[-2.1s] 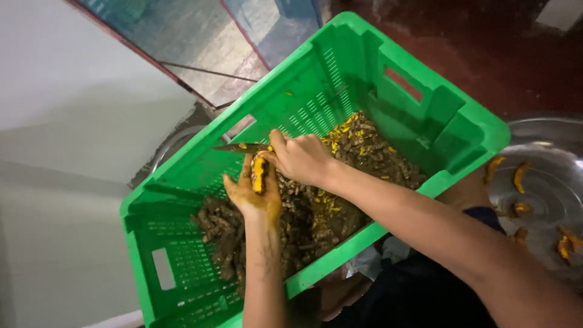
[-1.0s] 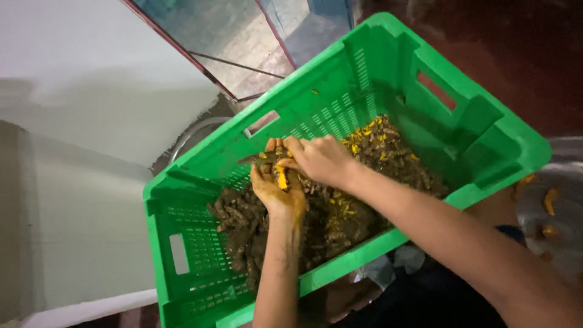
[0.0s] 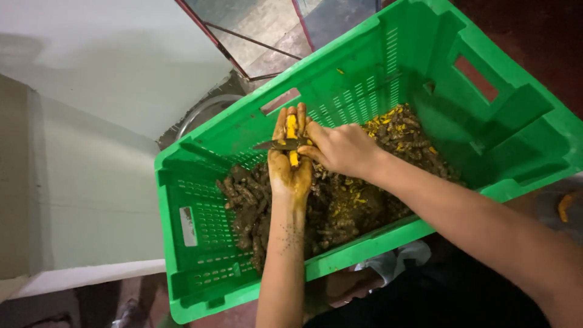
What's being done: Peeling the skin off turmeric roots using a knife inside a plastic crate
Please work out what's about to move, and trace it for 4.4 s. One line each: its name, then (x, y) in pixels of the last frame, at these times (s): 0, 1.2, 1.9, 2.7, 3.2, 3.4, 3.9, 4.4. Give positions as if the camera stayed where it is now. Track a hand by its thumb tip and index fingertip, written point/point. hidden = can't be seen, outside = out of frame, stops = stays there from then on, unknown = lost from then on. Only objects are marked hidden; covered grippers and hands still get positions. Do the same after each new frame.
small kitchen knife: (295, 144) (292, 177) (292, 158) (286, 168) (289, 170) (294, 149) (294, 163) (299, 146)
left hand: (283, 130)/(285, 111) (276, 133)/(274, 113) (272, 134)/(269, 112) (271, 135)/(267, 111) (277, 135)/(276, 112) (279, 133)/(279, 113) (277, 134)/(279, 117) (291, 138)/(284, 119)
right hand: (303, 150)/(309, 126) (297, 183)/(315, 167) (300, 164)/(309, 156) (295, 173)/(305, 158) (299, 176)/(303, 151) (303, 157)/(313, 132) (305, 169)/(316, 149) (305, 154)/(315, 128)

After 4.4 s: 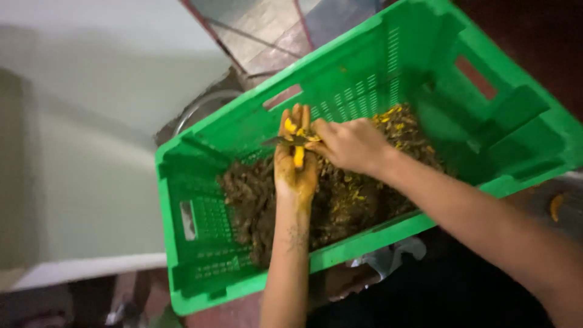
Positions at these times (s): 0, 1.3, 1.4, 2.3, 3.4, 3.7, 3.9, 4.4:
small kitchen knife: (302, 140) (299, 140) (302, 140) (311, 126) (320, 107) (319, 125) (315, 136) (324, 103)
partly peeled turmeric root: (297, 143) (301, 144) (302, 145) (311, 147) stops
left hand: (295, 133)/(288, 114) (292, 131)/(294, 120) (295, 128)/(295, 119) (295, 129)/(302, 133) (303, 126)/(319, 130) (300, 135)/(308, 138) (302, 130)/(309, 137) (296, 127)/(317, 128)
right hand: (309, 149)/(318, 123) (310, 138)/(313, 120) (306, 140)/(315, 122) (320, 129)/(326, 115) (318, 125)/(339, 108) (330, 129)/(331, 115) (327, 138)/(323, 123) (332, 108)/(345, 108)

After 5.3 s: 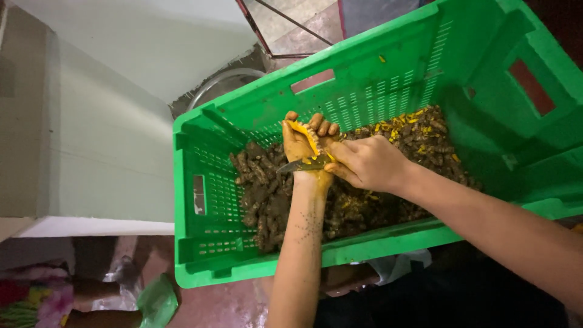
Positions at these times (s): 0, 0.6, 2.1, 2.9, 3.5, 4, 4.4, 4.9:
small kitchen knife: (319, 162) (318, 163) (322, 143) (329, 120) (338, 112) (336, 132) (374, 84) (354, 122)
partly peeled turmeric root: (307, 135) (307, 134) (320, 131) (332, 128) (340, 127) (336, 125) (345, 132) (347, 122)
left hand: (281, 120)/(293, 113) (278, 117)/(292, 113) (301, 108)/(312, 90) (316, 104)/(330, 96) (332, 117)/(342, 117) (324, 119)/(337, 117) (333, 118)/(354, 126) (344, 120)/(353, 108)
right hand: (328, 167)/(334, 153) (324, 169)/(334, 153) (334, 151)/(341, 141) (332, 129)/(342, 118) (342, 120)/(358, 115) (349, 136)/(347, 122) (382, 91)/(392, 97) (366, 122)/(361, 113)

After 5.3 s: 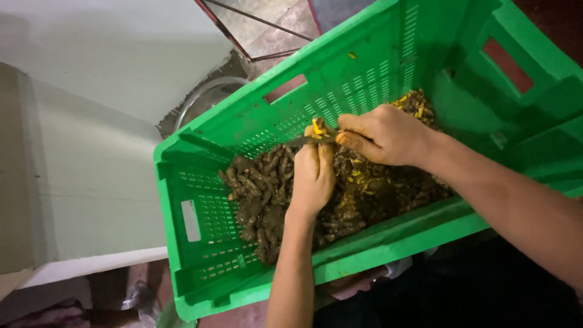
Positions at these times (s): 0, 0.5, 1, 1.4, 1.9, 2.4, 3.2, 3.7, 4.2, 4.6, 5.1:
small kitchen knife: (329, 138) (329, 134) (341, 117) (358, 69) (322, 149) (309, 182) (304, 180) (318, 169) (308, 185) (307, 179) (310, 186)
partly peeled turmeric root: (321, 135) (326, 136) (330, 134) (329, 139) (303, 139) (301, 153) (298, 148) (298, 147) (303, 152) (305, 152) (302, 156)
left hand: (321, 141)/(329, 137) (323, 146)/(332, 141) (336, 141)/(339, 140) (336, 137)/(344, 138) (293, 124)/(298, 104) (284, 131)/(287, 119) (284, 130)/(283, 112) (280, 128)/(286, 107) (290, 132)/(292, 119) (295, 130)/(298, 117) (295, 142)/(292, 122)
right hand: (343, 138)/(334, 126) (339, 139)/(342, 121) (351, 120)/(357, 112) (364, 78)/(382, 77) (332, 147)/(329, 139) (316, 187)/(314, 166) (310, 184)/(320, 158) (328, 173)/(335, 160) (313, 192)/(325, 168) (315, 185)/(326, 163) (312, 194)/(327, 170)

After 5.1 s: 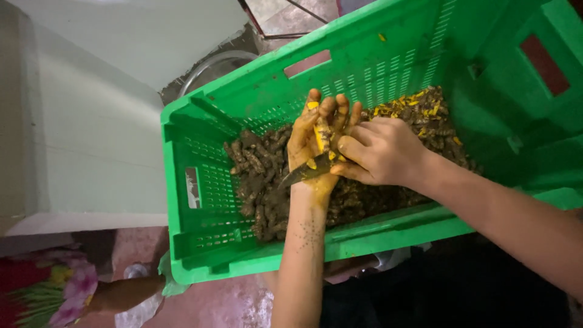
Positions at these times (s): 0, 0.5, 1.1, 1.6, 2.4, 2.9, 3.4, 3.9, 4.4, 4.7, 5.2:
small kitchen knife: (325, 161) (343, 191) (344, 174) (343, 175) (338, 168) (333, 183) (323, 171) (319, 144) (322, 125) (323, 152) (321, 152)
partly peeled turmeric root: (321, 130) (320, 145) (314, 137) (315, 138) (310, 132) (306, 137) (313, 138) (317, 140) (320, 145) (318, 131) (319, 134)
left hand: (315, 114)/(315, 93) (323, 124)/(312, 106) (317, 119)/(308, 108) (320, 124)/(309, 110) (312, 119)/(306, 108) (291, 105)/(298, 99) (296, 103)/(308, 108) (307, 107)/(315, 98) (307, 109)/(313, 95) (302, 102)/(316, 83) (299, 105)/(318, 79)
right hand: (328, 169)/(345, 147) (357, 204)/(368, 150) (352, 188)/(359, 147) (350, 198)/(352, 142) (344, 184)/(333, 140) (341, 196)/(349, 151) (328, 184)/(349, 155) (329, 149)/(347, 133) (321, 135)/(339, 121) (333, 156)/(345, 137) (331, 159)/(342, 137)

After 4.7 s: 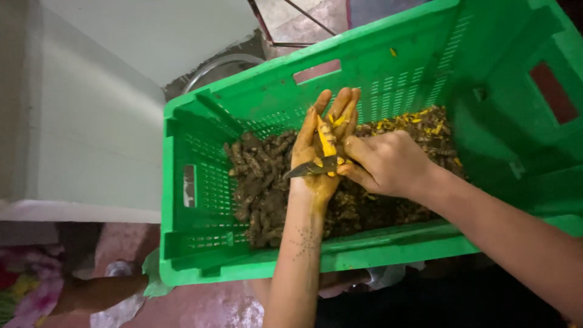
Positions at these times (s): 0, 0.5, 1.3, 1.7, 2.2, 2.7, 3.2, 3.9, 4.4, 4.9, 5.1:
small kitchen knife: (330, 163) (329, 163) (326, 157) (326, 144) (336, 112) (340, 149) (336, 111) (343, 115) (324, 174) (328, 180) (325, 181)
partly peeled turmeric root: (327, 142) (329, 145) (329, 141) (329, 133) (348, 151) (339, 144) (348, 147) (350, 148) (326, 147) (321, 144) (321, 140)
left hand: (314, 111)/(330, 93) (311, 113)/(332, 89) (312, 111)/(337, 90) (301, 112)/(324, 91) (331, 114)/(353, 104) (322, 108)/(343, 86) (330, 110)/(355, 91) (330, 110)/(356, 91) (306, 111)/(324, 111) (314, 116)/(325, 97) (316, 112)/(329, 102)
right hand: (341, 168)/(354, 150) (339, 172)/(351, 149) (335, 168)/(344, 142) (332, 156)/(342, 142) (339, 129)/(345, 115) (350, 152)/(357, 111) (344, 128)/(348, 122) (349, 132)/(359, 121) (333, 182)/(345, 160) (337, 187)/(347, 157) (332, 189)/(349, 158)

